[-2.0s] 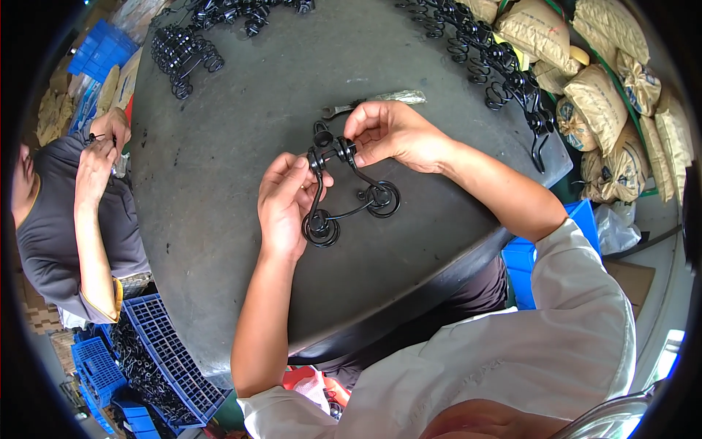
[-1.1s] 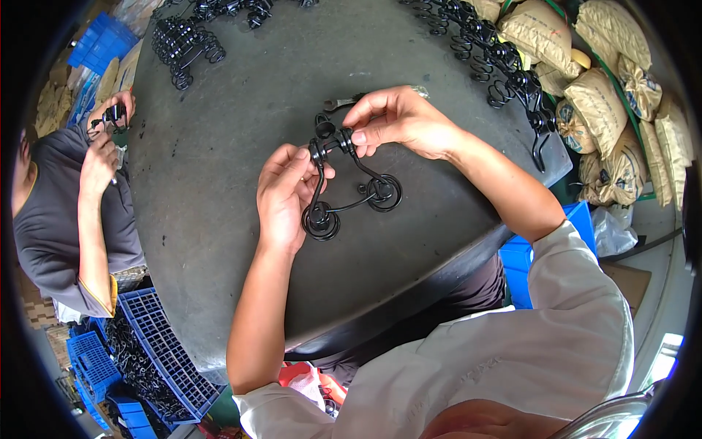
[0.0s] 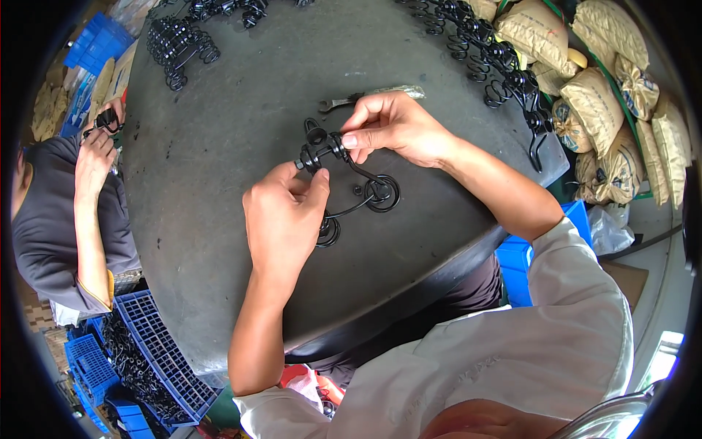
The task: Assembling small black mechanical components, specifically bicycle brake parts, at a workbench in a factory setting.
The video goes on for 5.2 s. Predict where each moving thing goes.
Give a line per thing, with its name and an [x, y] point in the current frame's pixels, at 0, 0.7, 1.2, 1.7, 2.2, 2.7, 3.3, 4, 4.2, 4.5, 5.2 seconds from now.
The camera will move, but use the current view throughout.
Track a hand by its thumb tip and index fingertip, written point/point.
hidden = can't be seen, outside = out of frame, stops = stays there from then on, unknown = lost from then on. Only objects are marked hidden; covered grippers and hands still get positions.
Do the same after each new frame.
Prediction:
black coil-spring frame with clamp: [342, 178] [339, 181] [334, 178] [321, 190] [307, 194] [307, 197] [307, 197] [305, 199] [306, 200] [306, 200] [302, 190]
left hand: [322, 171]/[309, 174] [313, 177]/[306, 185] [310, 170]/[305, 190] [310, 151]/[301, 192] [301, 147]/[307, 175] [294, 144]/[320, 181] [300, 152]/[324, 185] [302, 153]/[323, 188] [303, 153]/[323, 189] [305, 156]/[323, 187] [299, 152]/[317, 181]
right hand: [346, 140]/[347, 139] [346, 145]/[339, 139] [340, 152]/[329, 141] [329, 161]/[313, 142] [325, 151]/[311, 138] [328, 156]/[321, 147] [340, 159]/[323, 151] [338, 162]/[323, 153] [337, 166]/[325, 155] [334, 168]/[324, 157] [346, 148]/[343, 136]

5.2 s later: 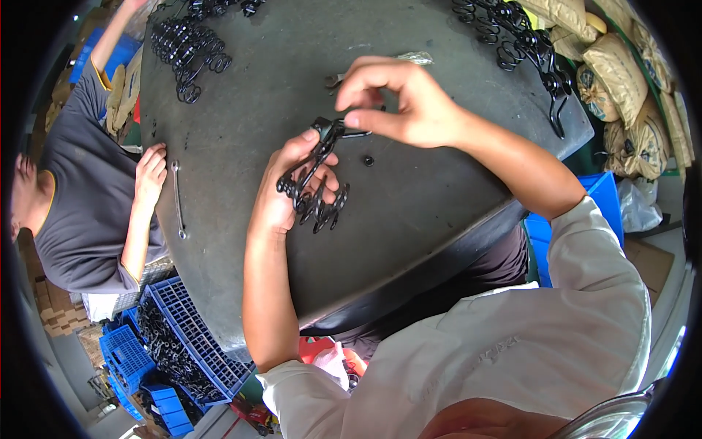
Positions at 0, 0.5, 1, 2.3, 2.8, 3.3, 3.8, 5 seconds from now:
black coil-spring frame with clamp: [314, 167] [299, 159] [304, 157] [339, 178] stops
small black nut: [367, 160] [367, 160] [379, 145] [344, 134] [346, 131] [345, 133] stops
left hand: [306, 130]/[329, 157] [282, 123]/[317, 147] [286, 124]/[319, 149] [338, 133]/[351, 164] stops
right hand: [350, 122]/[346, 111] [371, 153]/[369, 148] [389, 151]/[379, 140] [358, 137]/[345, 129] [356, 133]/[350, 127] [359, 134]/[348, 128] [361, 137]/[350, 128] [361, 136]/[344, 129]

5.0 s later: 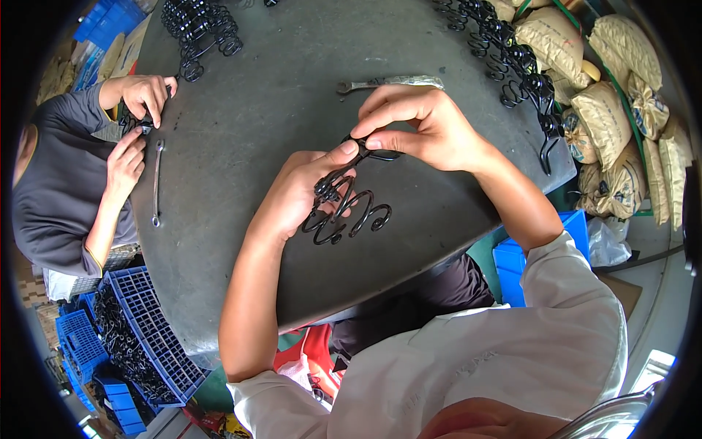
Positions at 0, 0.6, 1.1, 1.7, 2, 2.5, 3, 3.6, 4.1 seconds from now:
black coil-spring frame with clamp: [343, 187] [341, 187] [340, 187] [340, 189] [340, 187] [338, 184] [335, 194] [341, 192] [358, 159]
left hand: [351, 139]/[351, 174] [346, 141]/[348, 176] [351, 138]/[348, 177] [345, 141]/[348, 177] [342, 141]/[350, 173] [342, 139]/[348, 173] [341, 147]/[346, 179] [348, 146]/[349, 176] [322, 122]/[338, 147]
right hand: [371, 145]/[357, 136] [369, 142]/[356, 132] [368, 148]/[360, 139] [356, 150]/[396, 141] [357, 151]/[372, 130] [369, 144]/[385, 132] [362, 157]/[376, 145] [369, 151]/[385, 143] [368, 128]/[388, 119]

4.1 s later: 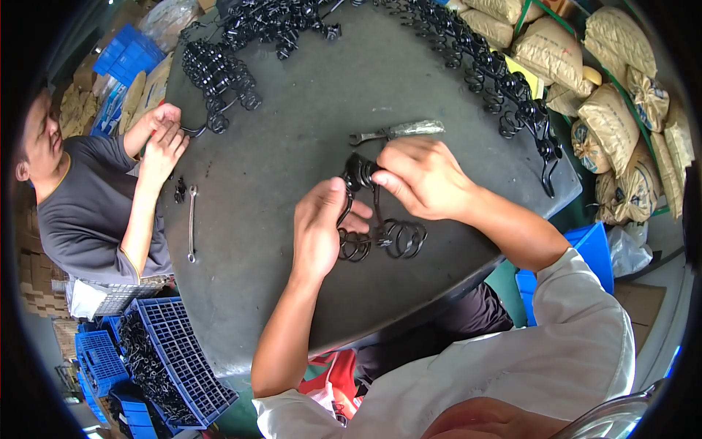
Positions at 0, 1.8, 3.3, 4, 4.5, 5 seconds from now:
black coil-spring frame with clamp: [370, 206] [355, 185] [368, 200] [337, 193] [349, 195] [343, 206]
open-end wrench with wrapped handle: [396, 131] [396, 131] [396, 131] [396, 131] [383, 141] [377, 148]
small black nut: hidden hidden hidden [349, 181] [362, 184] [328, 181]
left hand: [336, 176]/[353, 196] [329, 192]/[358, 184] [335, 187]/[368, 186] [288, 177]/[343, 176] [298, 182]/[351, 180] [279, 177]/[335, 179]
right hand: [375, 180]/[392, 170] [381, 180]/[379, 176] [386, 200]/[400, 196] [388, 142]/[391, 139] [389, 146]/[382, 135] [387, 149]/[372, 141]

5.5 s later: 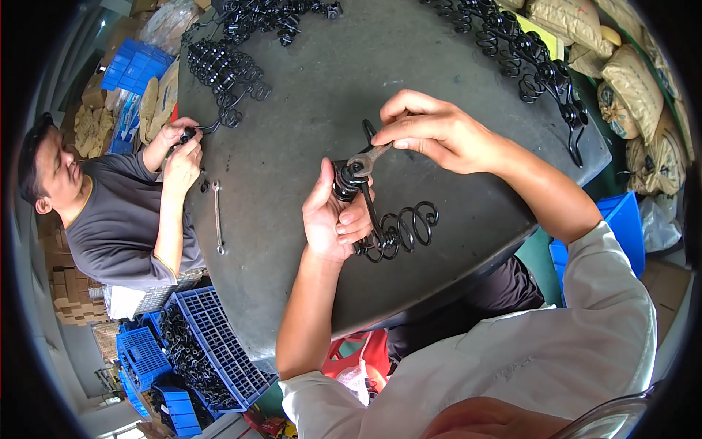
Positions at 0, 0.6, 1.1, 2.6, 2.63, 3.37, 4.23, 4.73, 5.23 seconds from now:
black coil-spring frame with clamp: [371, 200] [379, 209] [379, 222] [358, 166] [362, 166] [374, 174] [376, 167] [376, 161] [376, 155]
open-end wrench with wrapped handle: [386, 146] [396, 147] [397, 160] [440, 122] stops
small black nut: [356, 168] [372, 175] [375, 188] hidden hidden hidden [397, 143] [396, 138] [395, 136]
left hand: [320, 160]/[366, 180] [333, 160]/[378, 186] [338, 163]/[383, 197] [292, 170]/[356, 144] [297, 171]/[360, 145] [334, 199]/[372, 164] [383, 189]/[373, 158] [382, 172]/[390, 169] [376, 169]/[383, 187]
right hand: [400, 146]/[380, 142] [413, 148]/[393, 146] [411, 159]/[393, 159] [404, 119]/[397, 112] [401, 121]/[392, 116] [401, 168]/[409, 158] [393, 179]/[381, 156] [393, 169]/[382, 145] [391, 162]/[385, 146]

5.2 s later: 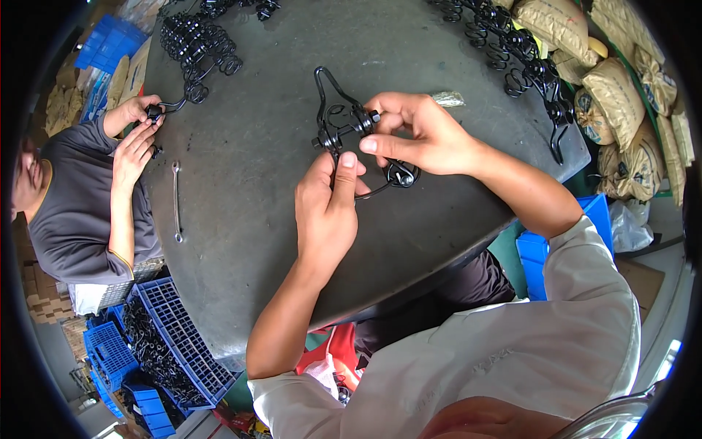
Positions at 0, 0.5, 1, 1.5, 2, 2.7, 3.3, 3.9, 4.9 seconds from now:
black coil-spring frame with clamp: [351, 136] [340, 145] [319, 146] [333, 172] [343, 188] [358, 202] [334, 166] [340, 160] [315, 126]
open-end wrench with wrapped handle: [439, 100] [402, 105] [419, 33] [403, 95] [409, 117] [416, 128] [402, 93] [396, 94] [406, 84]
small black nut: [373, 116] [342, 108] [310, 100] [349, 126] [366, 154] [386, 172] [369, 144] [350, 116] [327, 99]
left hand: [350, 151]/[355, 171] [314, 141]/[337, 159] [300, 147]/[315, 164] [311, 160]/[325, 187] [324, 176]/[322, 202] [339, 183]/[328, 211] [310, 155]/[311, 189] [322, 148]/[334, 180] [300, 139]/[313, 161]
right hand: [367, 144]/[361, 126] [402, 109]/[401, 97] [424, 47]/[421, 37] [407, 109]/[399, 94] [415, 127]/[403, 115] [422, 135]/[409, 124] [399, 110]/[393, 93] [394, 113]/[388, 92] [400, 92]/[406, 84]

